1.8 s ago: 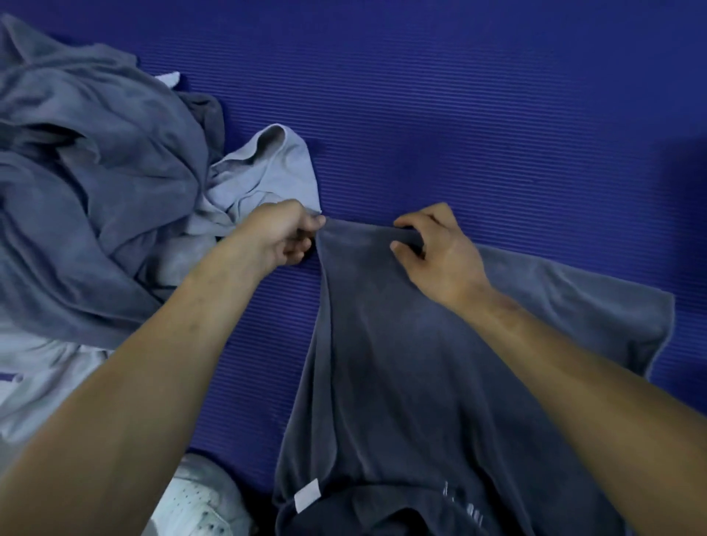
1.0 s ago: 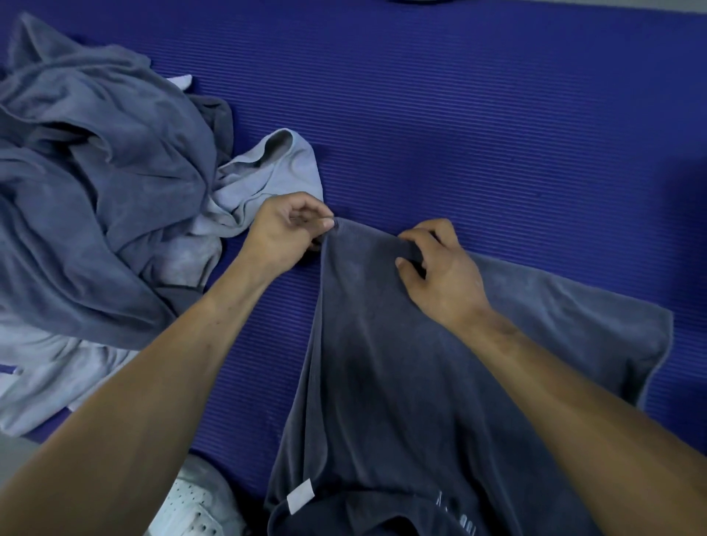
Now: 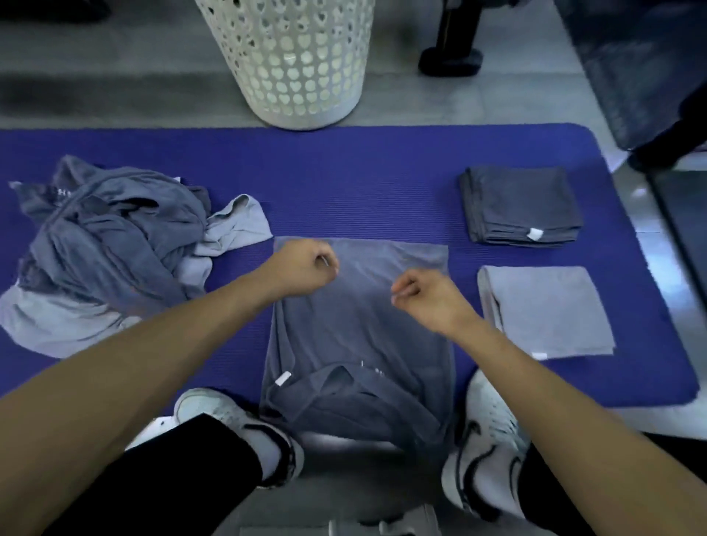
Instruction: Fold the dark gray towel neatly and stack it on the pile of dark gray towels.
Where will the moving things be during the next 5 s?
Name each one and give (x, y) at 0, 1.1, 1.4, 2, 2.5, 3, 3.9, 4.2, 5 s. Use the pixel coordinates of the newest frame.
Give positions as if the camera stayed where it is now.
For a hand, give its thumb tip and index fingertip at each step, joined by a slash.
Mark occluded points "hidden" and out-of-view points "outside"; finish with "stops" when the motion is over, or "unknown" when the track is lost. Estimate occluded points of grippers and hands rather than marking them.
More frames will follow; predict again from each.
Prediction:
dark gray towel: (359, 337) (349, 313) (351, 313) (351, 314) (351, 313) (352, 307) (361, 302) stops
left hand: (334, 270)/(335, 275) (417, 445)/(417, 429) (431, 439)/(426, 430) (446, 435)/(450, 426) (432, 432)/(435, 422) (286, 439)/(291, 441) (260, 439)/(254, 442) (261, 441)/(254, 444) (290, 408)/(289, 399)
right hand: (396, 298)/(393, 296) (439, 434)/(439, 433) (445, 432)/(447, 428) (462, 436)/(456, 429) (451, 427)/(450, 420) (363, 423)/(360, 426) (348, 420)/(341, 420) (345, 400)/(342, 416) (411, 375)/(402, 363)

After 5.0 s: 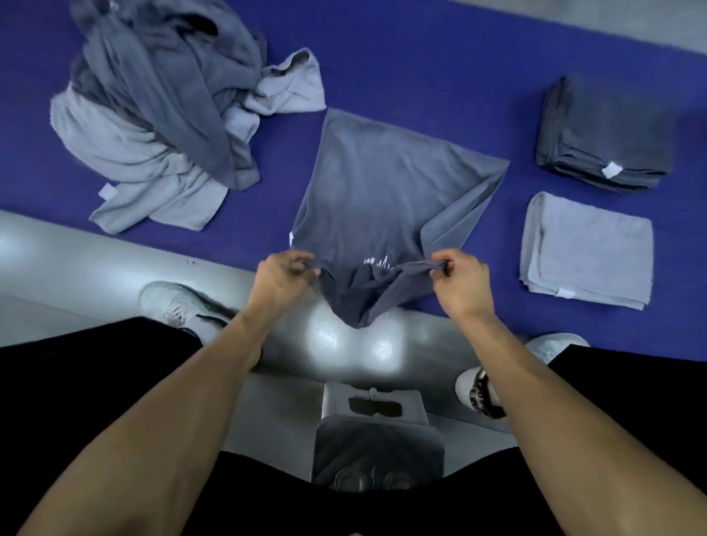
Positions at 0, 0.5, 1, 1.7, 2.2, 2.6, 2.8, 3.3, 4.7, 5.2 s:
dark gray towel: (392, 210) (479, 201) (440, 259) (457, 105) (401, 243) (405, 247) (396, 217) (425, 230) (431, 217) (471, 110)
left hand: (316, 272)/(317, 263) (359, 137)/(358, 140) outside (336, 80)/(335, 92) (326, 198)/(323, 208) (413, 241)/(413, 227) (458, 258)/(460, 249) (475, 199)/(475, 198) (480, 158)/(477, 155) outside
right hand: (439, 270)/(432, 258) (594, 224)/(586, 221) outside/(686, 104) (588, 160)/(583, 169) (479, 257)/(479, 263) (459, 249)/(462, 253) (468, 251)/(469, 259) (474, 272)/(476, 277) (493, 271)/(490, 280) (607, 44)/(615, 63)

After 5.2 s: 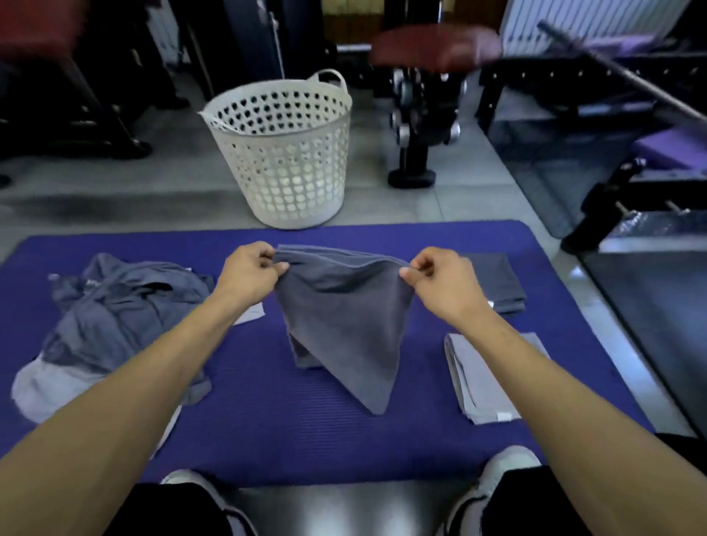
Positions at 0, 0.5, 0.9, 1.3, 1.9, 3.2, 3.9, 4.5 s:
dark gray towel: (345, 315) (334, 326) (348, 331) (346, 305) (348, 381) (345, 413) (346, 396) (347, 401)
left hand: (284, 265)/(282, 268) (263, 269)/(259, 269) (282, 262)/(277, 262) (287, 263)/(295, 252) (291, 275)/(287, 293) (298, 392)/(296, 406) (307, 356)/(302, 357) (328, 395)/(318, 371)
right hand: (402, 269)/(411, 277) (396, 251)/(405, 257) (422, 248)/(431, 255) (430, 262)/(435, 264) (428, 276)/(433, 293) (406, 391)/(404, 398) (385, 353)/(390, 346) (365, 400)/(372, 371)

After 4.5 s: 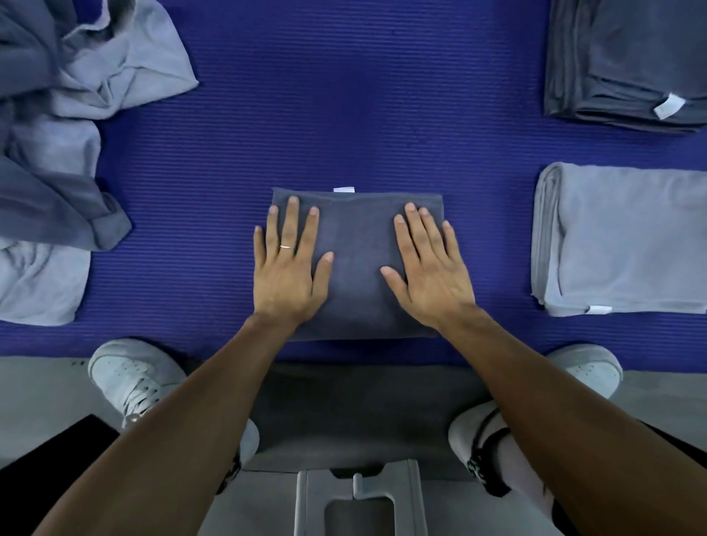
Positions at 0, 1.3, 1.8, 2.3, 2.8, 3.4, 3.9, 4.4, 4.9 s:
dark gray towel: (358, 265) (391, 337) (540, 382) outside outside outside outside outside outside
left hand: (327, 255)/(310, 212) (312, 303)/(314, 280) (413, 346)/(379, 289) outside outside outside (632, 3)/outside (652, 58)/outside (461, 99)/(470, 100)
right hand: (386, 266)/(403, 218) (490, 292)/(510, 283) outside outside outside outside outside (691, 69)/outside (557, 88)/(545, 78)

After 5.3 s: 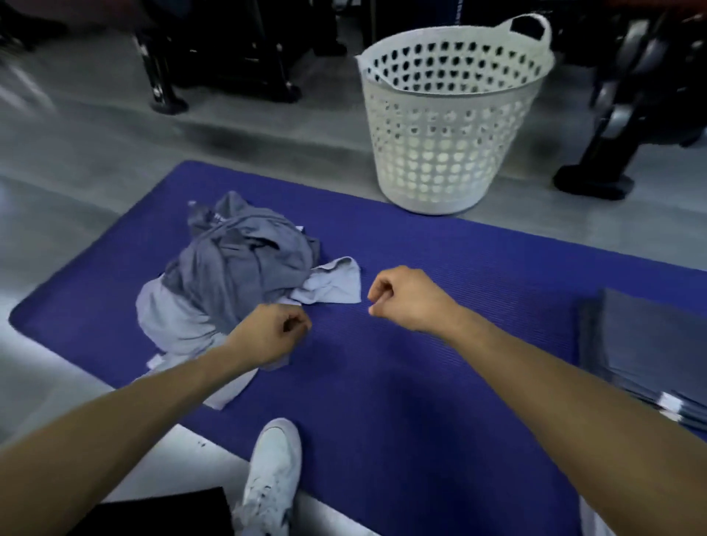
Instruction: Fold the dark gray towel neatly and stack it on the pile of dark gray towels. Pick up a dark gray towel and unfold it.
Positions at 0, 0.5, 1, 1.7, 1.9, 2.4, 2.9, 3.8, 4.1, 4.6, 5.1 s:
dark gray towel: (243, 265) (230, 269) (295, 271) (484, 349) (464, 355) (452, 385) (421, 372) (400, 378) (400, 378) (386, 377) (425, 401)
left hand: (302, 329)/(306, 336) (250, 313)/(235, 302) (283, 245)/(277, 250) (557, 244)/(556, 257) (545, 278)/(543, 288) (493, 325)/(478, 336) (542, 350)/(505, 352) (391, 347)/(386, 355) (313, 316)/(315, 324) (294, 300)/(301, 294) (419, 300)/(432, 297)
right hand: (369, 309)/(370, 301) (307, 302)/(307, 298) (352, 316)/(360, 295) outside (699, 435)/(704, 428) (669, 340)/(670, 360) (547, 384)/(528, 337) (506, 388)/(502, 369) (407, 336)/(399, 334) (361, 325)/(358, 322) (464, 385)/(465, 388)

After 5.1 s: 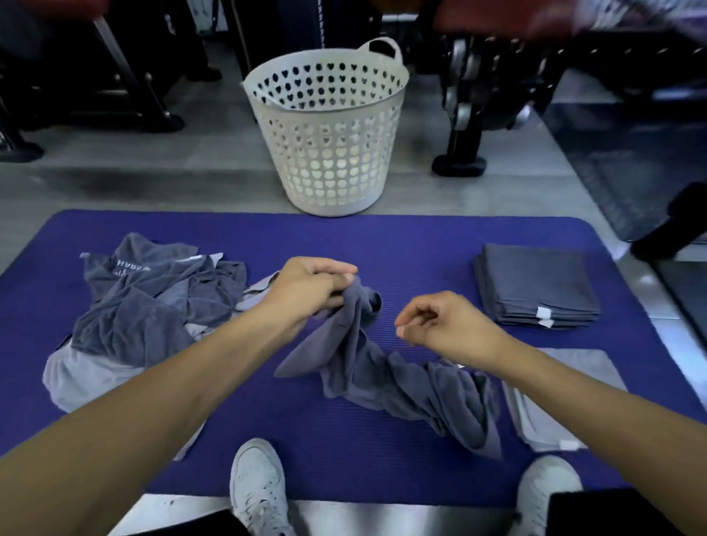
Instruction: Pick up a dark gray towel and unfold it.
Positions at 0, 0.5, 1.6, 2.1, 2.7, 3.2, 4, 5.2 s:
dark gray towel: (376, 370) (428, 371) (441, 345) (410, 345) (423, 356) (423, 341) (439, 351) (437, 349)
left hand: (348, 280)/(357, 274) (440, 320)/(478, 267) (431, 279)/(428, 300) (381, 246)/(386, 262) (479, 297)/(458, 308) (440, 321)/(447, 296) (491, 292)/(495, 255) (445, 275)/(452, 263)
right hand: (397, 333)/(399, 334) (477, 324)/(480, 314) (513, 269)/(502, 270) (457, 331)/(465, 339) (488, 306)/(491, 301) (549, 265)/(547, 274) (493, 282)/(502, 272) (512, 292)/(526, 278)

